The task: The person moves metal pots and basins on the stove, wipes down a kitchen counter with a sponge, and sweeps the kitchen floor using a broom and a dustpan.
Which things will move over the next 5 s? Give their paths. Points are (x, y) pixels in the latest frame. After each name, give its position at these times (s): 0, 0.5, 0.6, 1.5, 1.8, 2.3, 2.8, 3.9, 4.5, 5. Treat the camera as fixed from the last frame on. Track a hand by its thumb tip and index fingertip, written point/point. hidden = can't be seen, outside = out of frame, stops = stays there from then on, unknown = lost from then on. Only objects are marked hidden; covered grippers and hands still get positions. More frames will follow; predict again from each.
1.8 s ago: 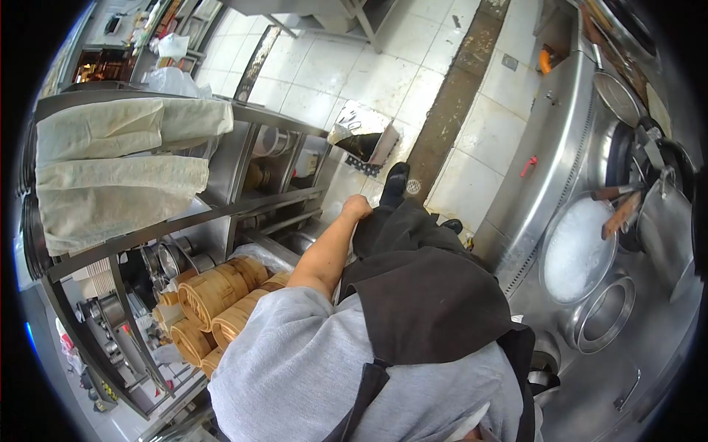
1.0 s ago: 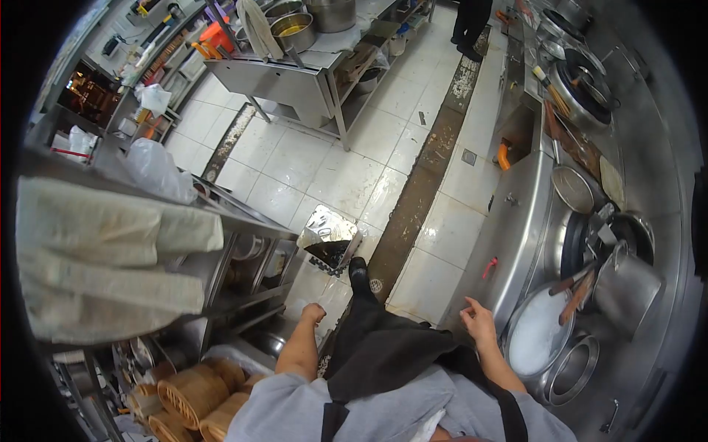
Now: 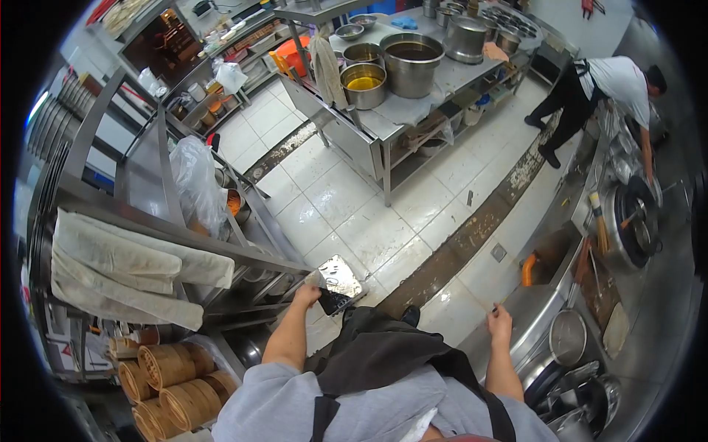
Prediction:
left hand: (319, 295)/(317, 295) (331, 352)/(330, 351) (339, 340)/(337, 338) (448, 345)/(448, 346) (430, 329)/(435, 330) (452, 342)/(452, 344) (459, 346)/(457, 346) (327, 370)/(321, 376) (171, 356)/(154, 370) (137, 304)/(110, 313)
right hand: (489, 316)/(494, 305) (409, 219)/(405, 207) (394, 202)/(388, 191) (330, 201)/(322, 203) (353, 213)/(344, 215) (352, 216)/(344, 218) (315, 264)/(303, 265) (294, 229)/(285, 220) (133, 221)/(130, 204) (127, 241)/(123, 229)

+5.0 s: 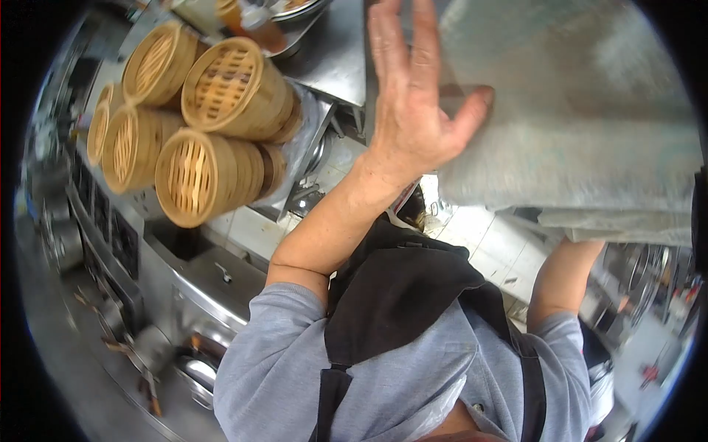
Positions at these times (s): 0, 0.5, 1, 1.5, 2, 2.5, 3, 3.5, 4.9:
off-white towels: (570, 122) (567, 130) (626, 187) (623, 190) (602, 152) (621, 127) (667, 121) (606, 59) (600, 71)
left hand: (485, 99)/outside (614, 269)/(668, 317) (644, 213)/(682, 257) (645, 208)/(680, 260) (640, 191)/(677, 234) (642, 208)/(677, 234) (635, 241)/(675, 249) (532, 191)/(543, 132) (343, 234)/(346, 228)
right hand: (643, 162)/(649, 138) (654, 215)/(667, 200) (446, 351)/(453, 349) (456, 359)/(461, 357) (447, 342)/(454, 340) (464, 288)/(472, 286) (494, 250)/(520, 242) (544, 229)/(555, 211) (447, 250)/(451, 235)

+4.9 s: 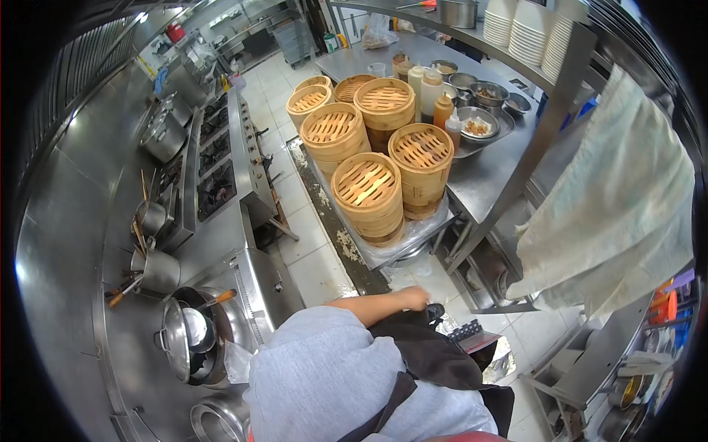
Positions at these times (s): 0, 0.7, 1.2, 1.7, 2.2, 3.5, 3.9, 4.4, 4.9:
left hand: (417, 307)/(420, 305) (368, 301)/(370, 300) (410, 256)/(411, 256) (400, 272)/(401, 271) (420, 333)/(421, 331) (568, 426)/(569, 425) outside unknown
right hand: (483, 360)/(490, 351) (476, 374)/(483, 367) (422, 398)/(430, 396) (378, 435)/(388, 430) outside outside outside outside outside

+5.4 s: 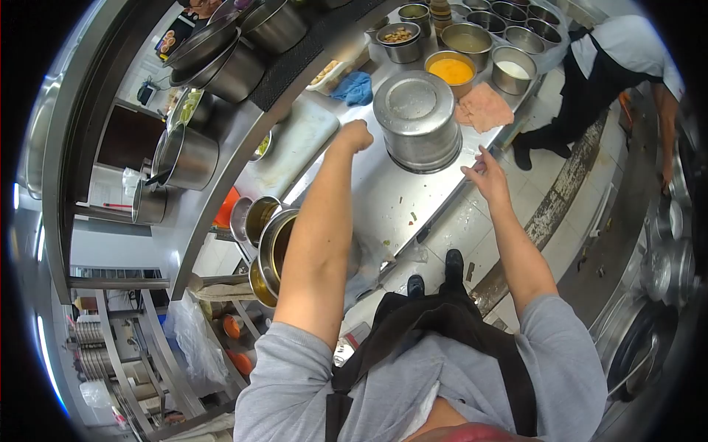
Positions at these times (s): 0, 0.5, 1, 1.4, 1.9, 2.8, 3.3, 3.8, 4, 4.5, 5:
stainless steel stockpot: (417, 119) (417, 117) (473, 110) (472, 105) hidden (246, 396) outside outside outside outside outside
left hand: (363, 140)/(363, 131) (391, 141)/(378, 107) (413, 151)/(401, 67) (380, 191)/(338, 65) unknown
right hand: (464, 171)/(482, 149) (440, 152)/(459, 103) (475, 177)/(492, 142) (499, 166)/(514, 139) unknown

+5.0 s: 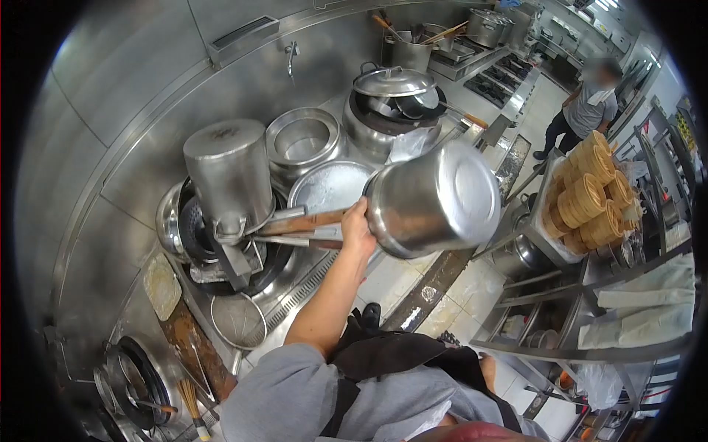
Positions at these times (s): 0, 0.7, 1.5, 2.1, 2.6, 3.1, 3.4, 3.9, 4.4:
stainless steel stockpot: (433, 201) (370, 50) (383, 58) (383, 58) (383, 58) hidden hidden hidden hidden
left hand: (363, 197)/(372, 196) (356, 74)/(359, 68) (370, 70)/(365, 72) (391, 70)/(382, 66) (387, 192)/(370, 185) (433, 359)/(417, 364) (436, 407)/(424, 414) (399, 434)/(392, 438) (427, 413)/(430, 408)
right hand: (471, 359)/(480, 353) (476, 228)/(478, 224) (494, 193)/(493, 192) (479, 189)/(478, 187) (459, 194)/(454, 191) (415, 253)/(404, 252) (394, 303)/(382, 303) (348, 374)/(337, 375) (292, 430)/(286, 432)

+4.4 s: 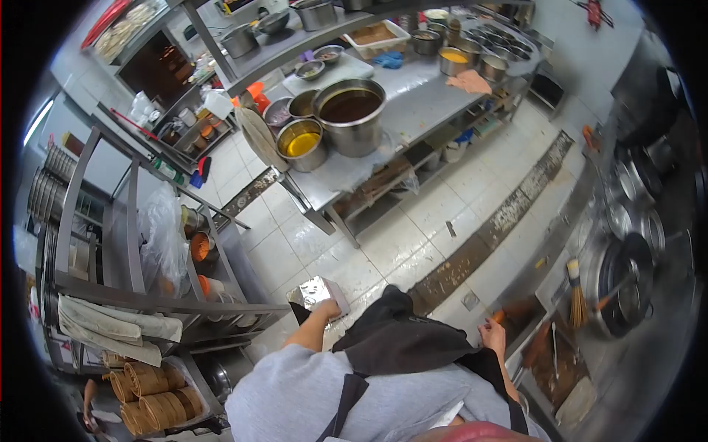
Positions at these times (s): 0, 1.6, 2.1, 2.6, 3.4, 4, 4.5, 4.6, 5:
pink wiping cloth: (469, 82) (462, 77) (441, 87) (491, 82) (455, 71) (391, 87) (363, 95) (367, 105) (392, 95)
left hand: (339, 312)/(336, 312) (391, 227)/(385, 228) (398, 244)/(391, 245) (402, 236)/(397, 235) (423, 243)/(414, 244) (423, 229)/(414, 235) (459, 291)/(454, 288) (445, 265)/(440, 272) (426, 236)/(419, 242)
right hand: (481, 328)/(488, 319) (467, 70)/(472, 65) (445, 83)/(441, 75) (493, 80)/(495, 78) (458, 70)/(456, 64) (395, 81)/(392, 80) (369, 88)/(362, 85) (374, 99)/(368, 99) (398, 86)/(389, 86)

